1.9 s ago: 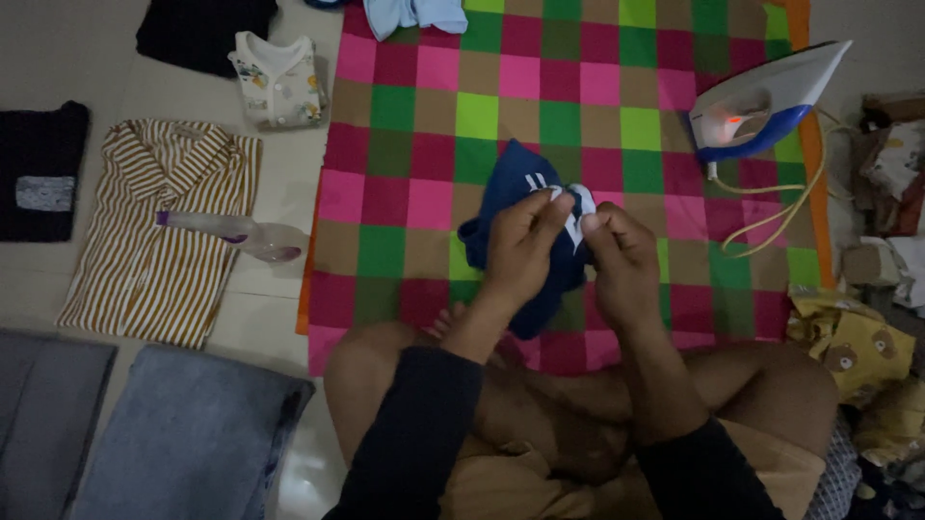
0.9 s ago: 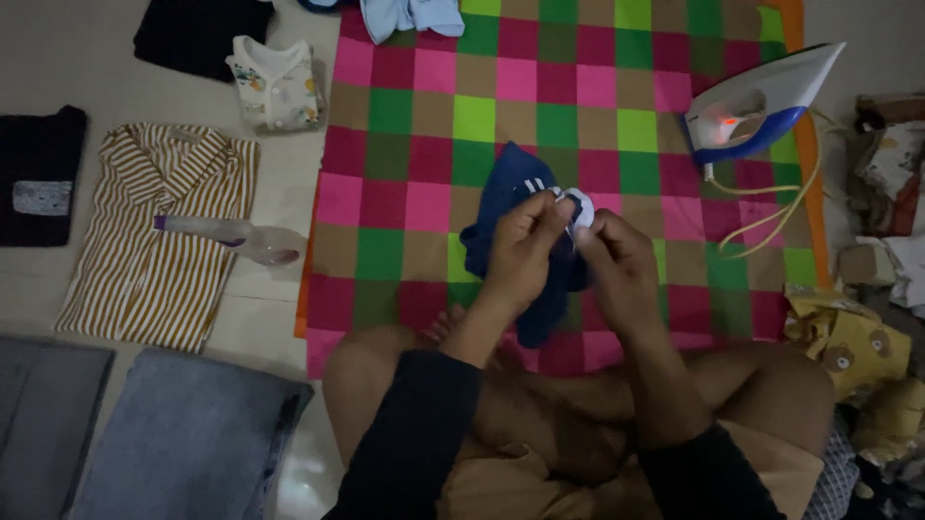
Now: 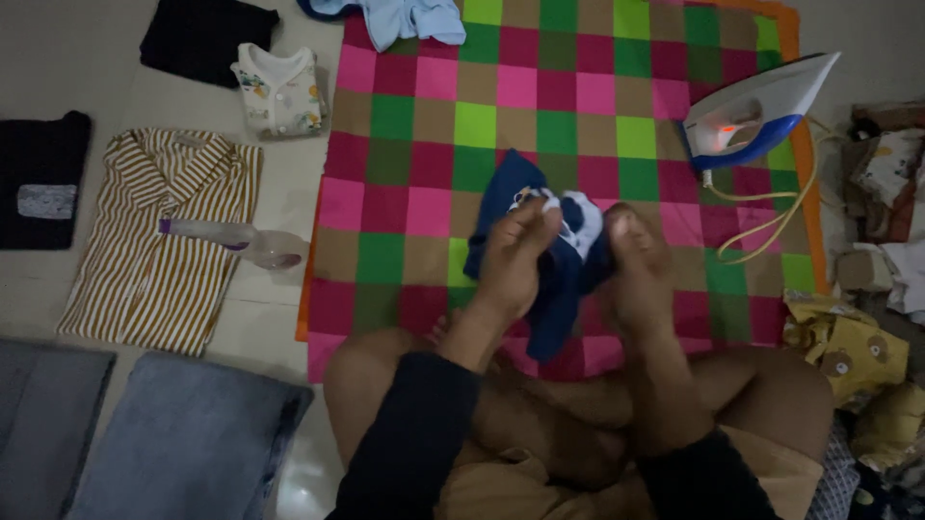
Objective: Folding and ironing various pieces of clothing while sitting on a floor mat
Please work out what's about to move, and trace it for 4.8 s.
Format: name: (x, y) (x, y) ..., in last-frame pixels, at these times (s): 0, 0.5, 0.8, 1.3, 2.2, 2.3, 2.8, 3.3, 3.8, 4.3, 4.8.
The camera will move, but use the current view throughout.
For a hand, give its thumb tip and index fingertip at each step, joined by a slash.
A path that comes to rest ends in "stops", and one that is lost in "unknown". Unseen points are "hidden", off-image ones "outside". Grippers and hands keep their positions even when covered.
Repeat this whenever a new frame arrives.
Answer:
navy blue shorts with cartoon print: (546, 248) (532, 235) (551, 239) (545, 234) (529, 220) (530, 220) (526, 214) (527, 216) (531, 216) (528, 220) (523, 224)
left hand: (553, 212)/(563, 223) (582, 220)/(560, 243) (566, 216)/(552, 228) (538, 196)/(523, 221) (579, 221)/(560, 239) (584, 222)/(568, 245) (558, 208)/(567, 221) (571, 223)/(543, 248) (553, 209)/(557, 228) (564, 218)/(560, 239) (541, 214)/(549, 225)
right hand: (623, 221)/(599, 221) (592, 225)/(593, 250) (591, 205)/(593, 233) (588, 187)/(580, 197) (587, 206)/(585, 220) (593, 207)/(590, 222) (577, 223)/(565, 231) (593, 205)/(581, 224) (594, 216)/(572, 234) (574, 210)/(577, 226) (560, 211)/(558, 228)

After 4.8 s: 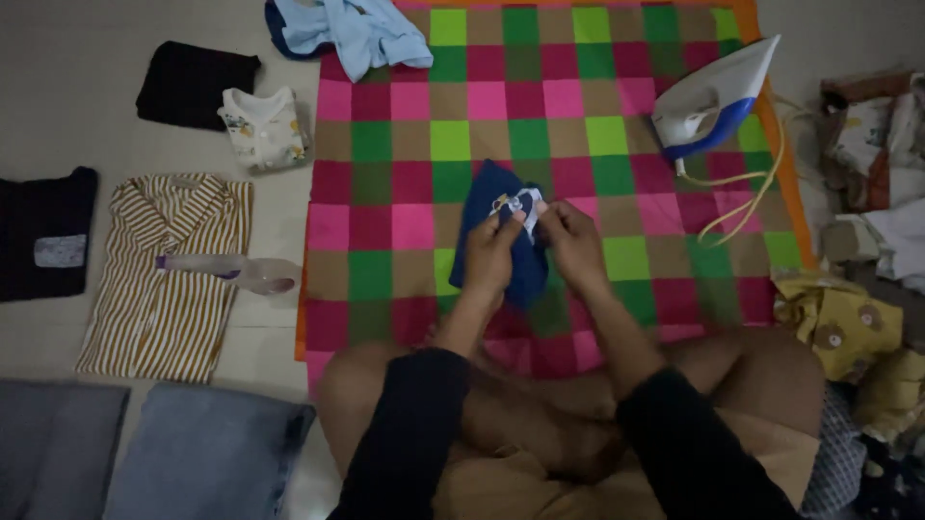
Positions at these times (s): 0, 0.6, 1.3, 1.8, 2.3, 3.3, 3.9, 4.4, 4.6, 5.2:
navy blue shorts with cartoon print: (504, 224) (507, 218) (509, 227) (507, 227) (508, 227) (519, 239) (534, 253) (529, 259) (532, 261) (537, 265)
left hand: (519, 212)/(529, 222) (540, 220)/(526, 243) (530, 215)/(532, 220) (530, 215)/(536, 219) (546, 223)/(540, 234) (522, 215)/(525, 224) (510, 247)/(494, 229) (521, 255)/(502, 234) (522, 266)/(516, 239) (504, 233)/(483, 214)
right hand: (539, 207)/(540, 224) (552, 208)/(558, 219) (542, 215)/(542, 226) (544, 221)/(549, 239) (547, 216)/(550, 234) (550, 235)/(552, 214) (599, 256)/(606, 247) (558, 295)/(560, 271) (542, 242)/(545, 221) (594, 269)/(590, 241)

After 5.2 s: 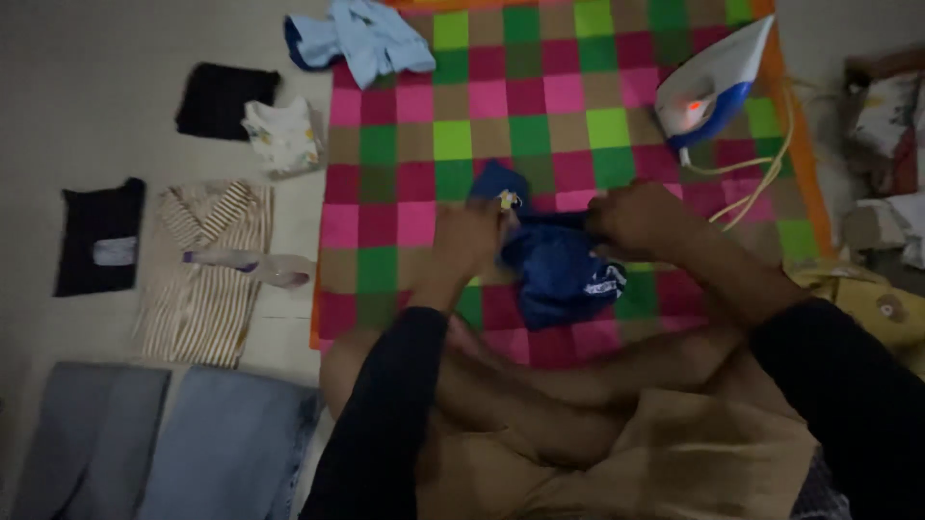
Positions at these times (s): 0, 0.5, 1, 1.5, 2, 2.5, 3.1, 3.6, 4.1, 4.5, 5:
navy blue shorts with cartoon print: (546, 254) (540, 100) (574, 172) (552, 231) (550, 202) (592, 176) (541, 179) (520, 177) (529, 169) (532, 195) (531, 212)
left hand: (513, 223)/(494, 206) (444, 14)/(425, 17) (374, 71)/(423, 44) (466, 80)/(486, 63) (484, 89)/(490, 66) (505, 88)/(500, 43) (433, 165)/(416, 145) (479, 250)/(477, 243) (460, 232)/(458, 242) (472, 274)/(463, 275) (473, 226)/(459, 229)
right hand: (601, 257)/(599, 230) (665, 92)/(692, 69) (776, 87)/(804, 41) (661, 192)/(681, 154) (652, 216)/(634, 173) (734, 135)/(742, 98) (541, 278)/(537, 260) (629, 250)/(635, 240) (673, 225)/(675, 224) (643, 273)/(646, 264) (639, 231)/(648, 229)

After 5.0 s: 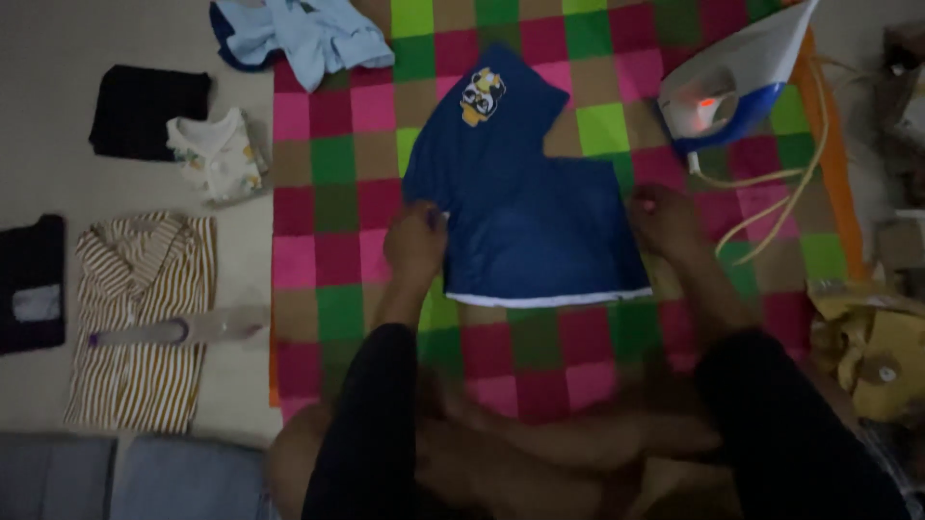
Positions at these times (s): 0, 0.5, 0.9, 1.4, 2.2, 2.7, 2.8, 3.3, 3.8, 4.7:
navy blue shorts with cartoon print: (510, 195) (504, 173) (501, 165) stops
left hand: (445, 217)/(430, 219) (371, 150)/(370, 148) (550, 223)/(546, 172) (552, 232)/(535, 168) (552, 233)/(536, 169) (551, 230)/(536, 169) (551, 227)/(536, 168) (540, 239)/(531, 192) (559, 252)/(555, 210) (520, 212)/(501, 166)
right hand: (630, 208)/(639, 204) (605, 146)/(609, 139) (579, 178)/(582, 163) (575, 178)/(572, 161) (568, 175)/(573, 168) (602, 165)/(597, 165) (619, 165)/(612, 166) (583, 213)/(601, 175) (561, 199)/(572, 161) (542, 194)/(565, 148)

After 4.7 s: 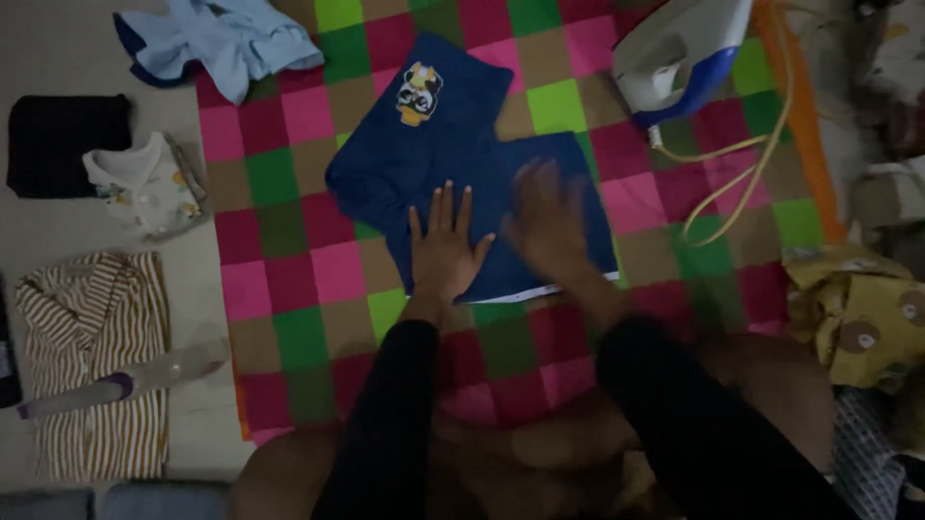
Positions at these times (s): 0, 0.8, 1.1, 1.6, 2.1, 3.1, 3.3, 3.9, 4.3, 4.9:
navy blue shorts with cartoon print: (465, 176) (465, 176) (465, 176) (471, 188) (467, 195) (468, 205) (470, 213) (472, 208) (467, 195) (467, 195)
white and blue electric iron: (679, 55) (711, 68) (675, 104) (565, 258) (560, 259) (485, 322) (476, 356) (539, 256) (558, 264) (673, 27)
left hand: (493, 235)/(468, 189) (573, 283)/(563, 235) (602, 339)/(601, 296) (417, 266)/(393, 256) (429, 268)/(408, 269) (434, 305)/(424, 293) (433, 308)/(423, 298) (431, 265)/(422, 291) (512, 266)/(499, 223) (485, 243)/(477, 218)
right hand: (514, 213)/(534, 164) (688, 112)/(727, 83) (680, 99)/(696, 82) (562, 215)/(588, 202) (582, 202)/(604, 183) (524, 285)/(550, 259) (522, 317)/(532, 274) (565, 187)/(603, 179) (597, 232)/(629, 211) (700, 53)/(733, 40)

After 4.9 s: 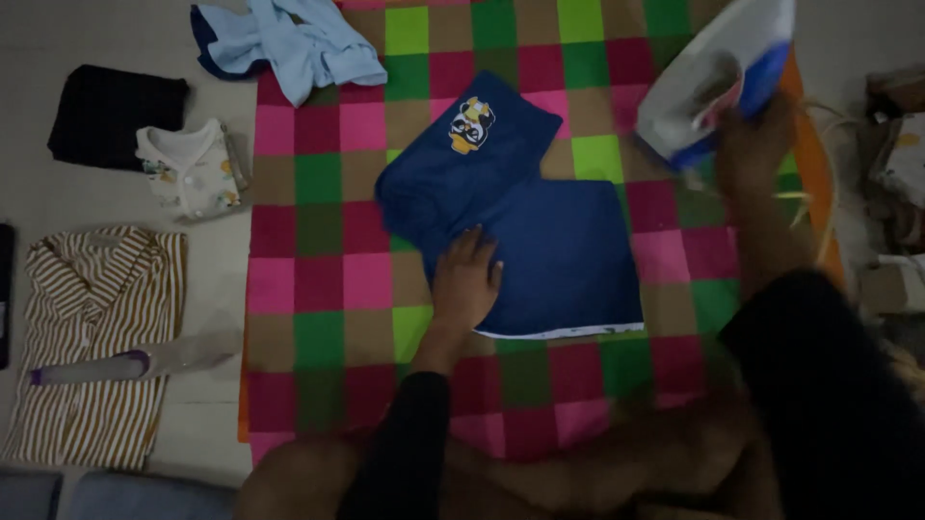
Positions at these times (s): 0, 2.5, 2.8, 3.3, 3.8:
navy blue shorts with cartoon print: (499, 217) (453, 155) (446, 151) (460, 163) (487, 186)
white and blue electric iron: (717, 84) (494, 57) stops
left hand: (500, 263)/(495, 239) (385, 168)/(373, 163) (437, 180)/(423, 169) (395, 177)/(394, 171) (380, 166)/(371, 156)

